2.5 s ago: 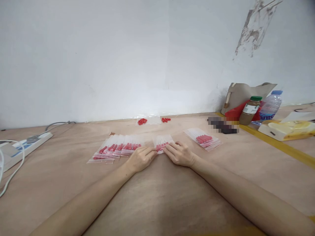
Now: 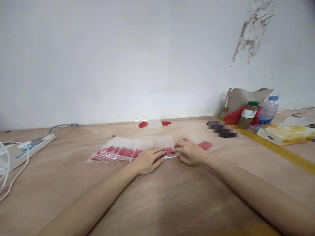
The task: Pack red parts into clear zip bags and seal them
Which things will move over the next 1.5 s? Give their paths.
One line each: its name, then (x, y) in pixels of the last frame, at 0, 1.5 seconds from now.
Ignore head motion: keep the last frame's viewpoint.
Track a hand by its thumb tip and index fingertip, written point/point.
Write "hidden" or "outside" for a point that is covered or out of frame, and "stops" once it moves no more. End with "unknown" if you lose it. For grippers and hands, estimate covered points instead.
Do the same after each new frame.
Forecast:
left hand: (163, 160)/(169, 153) (159, 157)/(160, 158)
right hand: (178, 156)/(172, 153) (180, 154)/(183, 157)

